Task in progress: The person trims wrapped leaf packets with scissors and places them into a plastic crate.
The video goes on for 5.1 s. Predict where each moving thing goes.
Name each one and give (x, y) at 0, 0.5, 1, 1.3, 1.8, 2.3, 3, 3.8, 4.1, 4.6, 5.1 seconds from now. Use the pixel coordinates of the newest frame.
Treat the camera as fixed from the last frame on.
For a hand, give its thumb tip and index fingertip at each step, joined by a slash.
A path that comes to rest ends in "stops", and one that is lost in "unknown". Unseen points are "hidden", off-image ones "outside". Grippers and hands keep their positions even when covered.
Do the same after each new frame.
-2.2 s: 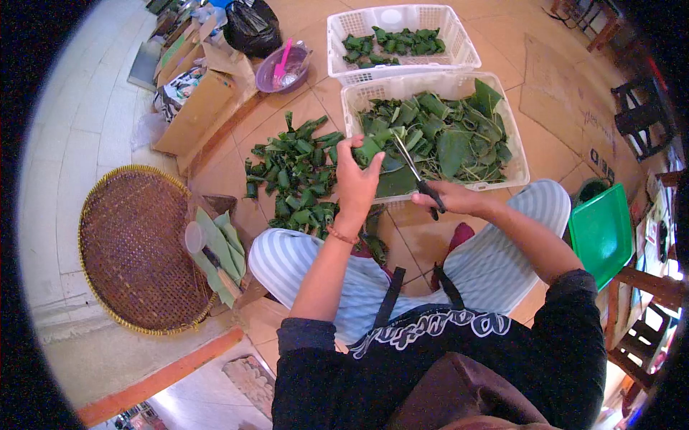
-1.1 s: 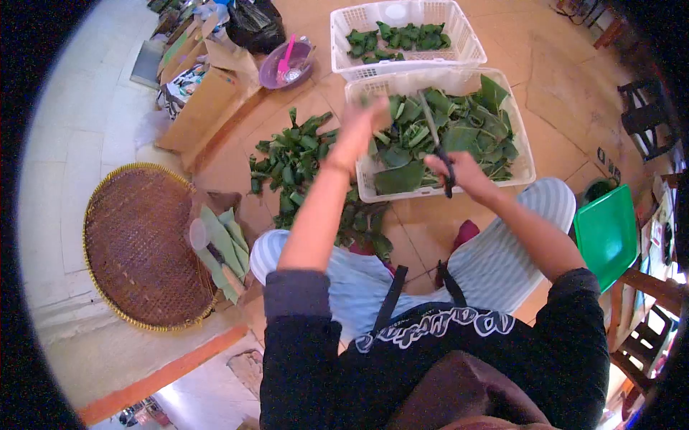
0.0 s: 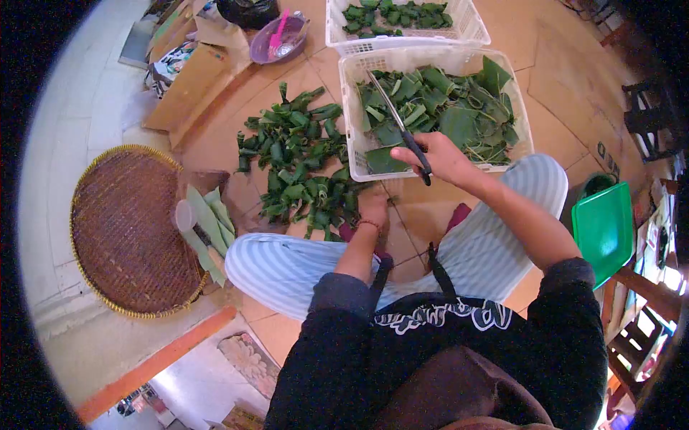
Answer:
black-handled scissors: (402, 129) (414, 147) (424, 157) (433, 151) (415, 156) (420, 158) (432, 124) (415, 128) (431, 123) (424, 155) (429, 153)
wrapped green leaf packet: hidden (370, 164) (390, 171) (387, 156) (371, 138) (379, 140) hidden hidden hidden hidden hidden
wrapped green leaf packet: hidden hidden hidden hidden hidden hidden hidden (387, 199) (406, 160) (383, 157) (390, 168)
left hand: (384, 204)/(382, 195) (372, 141)/(379, 143) (399, 152)/(402, 154) (395, 147)/(392, 141) (387, 140)/(366, 128) (392, 143)/(374, 131) (335, 129)/(330, 123) (389, 186)/(391, 182) (397, 166)/(394, 152) (386, 134)/(392, 141) (401, 150)/(403, 149)
right hand: (395, 155)/(418, 162) (417, 178)/(437, 166) (431, 188)/(453, 175) (437, 180)/(458, 173) (411, 185)/(414, 185) (415, 177)/(437, 186) (424, 144)/(440, 162) (408, 153)/(426, 165) (427, 151)/(449, 150) (430, 191)/(448, 178) (435, 183)/(455, 175)

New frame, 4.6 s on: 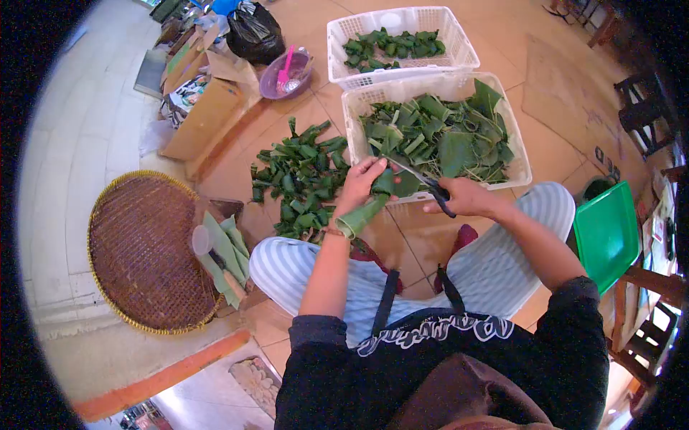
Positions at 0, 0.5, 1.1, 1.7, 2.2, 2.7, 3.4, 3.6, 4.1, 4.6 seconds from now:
black-handled scissors: (421, 178) (426, 177) (413, 180) (417, 176) (431, 155) (414, 151) (406, 173) (415, 171) (419, 182) (419, 171)
wrapped green leaf packet: (383, 183) (391, 193) (358, 156) (380, 164) (362, 64) hidden hidden hidden hidden hidden
wrapped green leaf packet: hidden hidden hidden hidden hidden hidden (307, 153) (350, 148) (365, 155) (380, 166)
left hand: (385, 162)/(391, 168) (399, 176)/(402, 175) (370, 157)/(351, 147) (391, 168)/(378, 153) (342, 69)/(339, 64) (356, 200)/(350, 195) (311, 157)/(308, 151) (338, 159)/(337, 148) (351, 175)/(350, 162) (364, 185)/(367, 172)
right hand: (427, 211)/(446, 199) (433, 204)/(452, 195) (415, 202)/(431, 213) (413, 193)/(428, 204) (424, 171)/(441, 185) (410, 172)/(428, 183) (403, 196)/(422, 203) (411, 193)/(428, 199) (418, 201)/(438, 212) (416, 190)/(435, 202)

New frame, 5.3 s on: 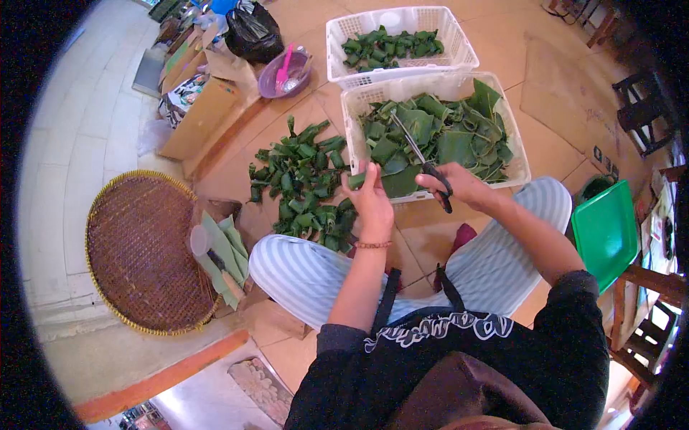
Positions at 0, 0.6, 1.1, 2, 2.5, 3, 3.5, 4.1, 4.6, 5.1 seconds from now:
black-handled scissors: (422, 160) (429, 157) (431, 160) (424, 183) (436, 146) (414, 161) (403, 161) (420, 170) stops
wrapped green leaf packet: (382, 152) (393, 146) (379, 153) (387, 191) hidden hidden hidden hidden hidden hidden
wrapped green leaf packet: hidden hidden hidden hidden hidden hidden (291, 153) (374, 155) (371, 165) (381, 180)
left hand: (372, 168)/(350, 166) (387, 156)/(380, 150) (361, 136)/(368, 135) (399, 174)/(402, 177) (318, 63)/(328, 67) (337, 184)/(334, 179) (298, 151)/(300, 152) (369, 151)/(360, 154) (332, 145)/(341, 137) (393, 162)/(394, 166)
right hand: (419, 181)/(438, 192) (426, 173)/(441, 191) (427, 182)/(444, 192) (429, 210)/(450, 203) (435, 173)/(459, 172) (421, 186)/(443, 178) (408, 186)/(431, 179) (419, 195)/(434, 196) (424, 194)/(442, 200) (422, 205)/(443, 187)

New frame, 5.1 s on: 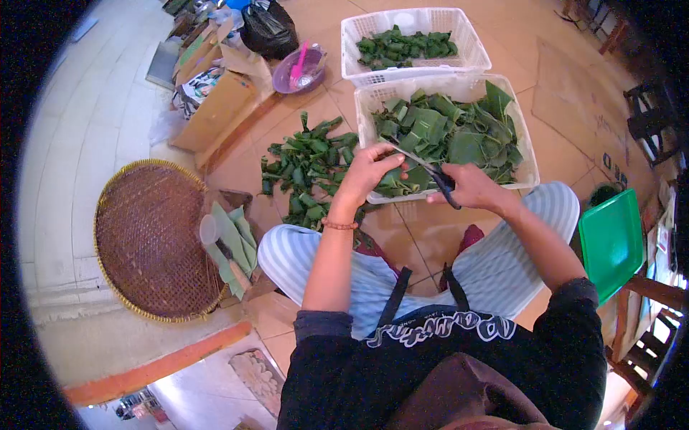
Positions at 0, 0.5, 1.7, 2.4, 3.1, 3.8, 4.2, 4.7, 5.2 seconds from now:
black-handled scissors: (426, 168) (442, 170) (447, 172) (434, 169) (443, 154) (427, 154) (418, 159) (413, 157) (434, 165)
wrapped green leaf packet: (391, 175) (413, 182) (408, 182) (397, 158) (390, 164) hidden hidden hidden hidden
wrapped green leaf packet: hidden hidden hidden hidden hidden hidden hidden (327, 164) (378, 163)
left hand: (403, 158)/(405, 162) (423, 166)/(425, 165) (406, 172)/(406, 167) (408, 163)/(394, 143) (404, 161)/(392, 151) (338, 165)/(332, 167) (346, 170)/(330, 175) (322, 160)/(320, 162) (369, 137)/(378, 139)
right hand: (430, 201)/(452, 185) (446, 202)/(466, 184) (451, 199)/(472, 191) (429, 187)/(444, 198) (437, 174)/(456, 184) (423, 176)/(445, 183) (416, 181)/(438, 182) (416, 183)/(439, 182) (432, 193)/(450, 184)

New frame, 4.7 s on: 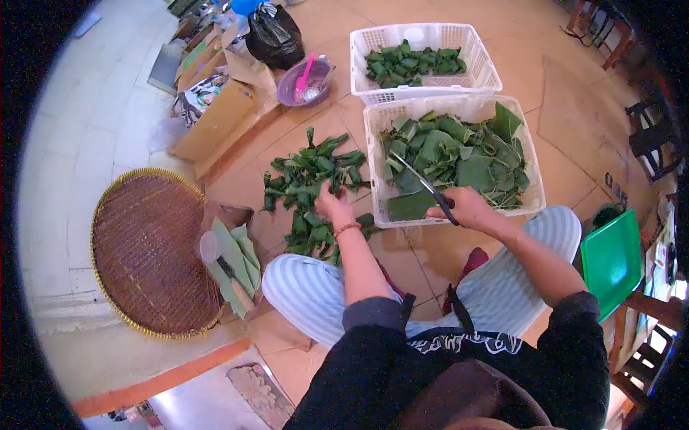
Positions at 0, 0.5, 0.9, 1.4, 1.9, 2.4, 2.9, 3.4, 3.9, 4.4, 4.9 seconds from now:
black-handled scissors: (427, 186) (449, 196) (443, 212) (447, 213) (457, 205) (439, 210) (441, 206) (447, 203) (452, 188) (452, 177) (436, 180)
wrapped green leaf packet: (335, 185) (395, 195) (412, 225) (412, 225) (397, 196) (393, 186) (403, 187) (405, 188) (393, 189) hidden hidden
left hand: (329, 181)/(327, 182) (388, 168)/(396, 170) (424, 203)/(423, 203) (422, 206)/(423, 209) (398, 191)/(395, 182) (404, 190)/(384, 183) (412, 193)/(394, 182) (411, 194)/(394, 183) (402, 179)/(389, 174) (348, 172)/(348, 172) (369, 214)/(366, 207)
right hand: (430, 214)/(453, 212) (447, 225)/(463, 215) (444, 243)/(464, 228) (451, 239)/(469, 229) (451, 228)/(471, 228) (436, 226)/(447, 239) (437, 223)/(450, 233) (442, 219)/(457, 227) (446, 209)/(464, 219) (444, 197)/(462, 211) (430, 203)/(450, 210)

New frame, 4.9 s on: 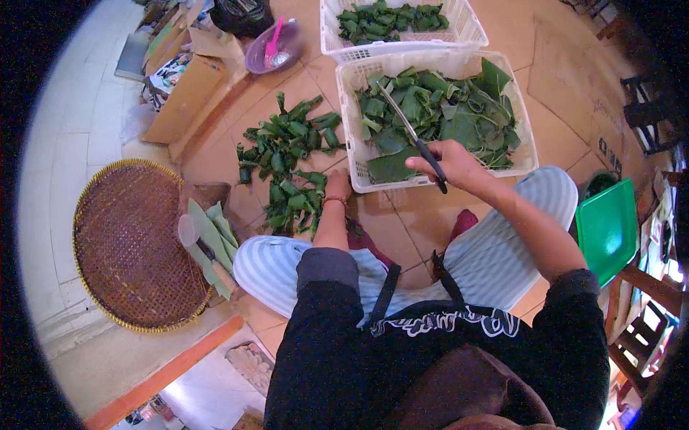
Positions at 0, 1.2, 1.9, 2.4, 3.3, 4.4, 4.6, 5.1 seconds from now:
black-handled scissors: (416, 139) (432, 166) (438, 168) (439, 161) (424, 159) (432, 133) (420, 139) (415, 142)
wrapped green leaf packet: hidden (382, 170) (404, 180) (351, 132) (382, 143) hidden hidden hidden
left hand: (349, 178)/(345, 171) (382, 146)/(392, 146) (414, 170)/(416, 164) (366, 131)/(343, 121) (398, 147)/(378, 134) (333, 129)/(335, 129) (349, 182)/(349, 179) (371, 198)/(371, 194)
right hand: (410, 164)/(434, 171) (434, 201)/(457, 183) (443, 197)/(461, 181) (439, 195)/(462, 191) (420, 182)/(437, 190) (422, 157)/(438, 168) (412, 163)/(433, 172) (408, 168)/(429, 173)

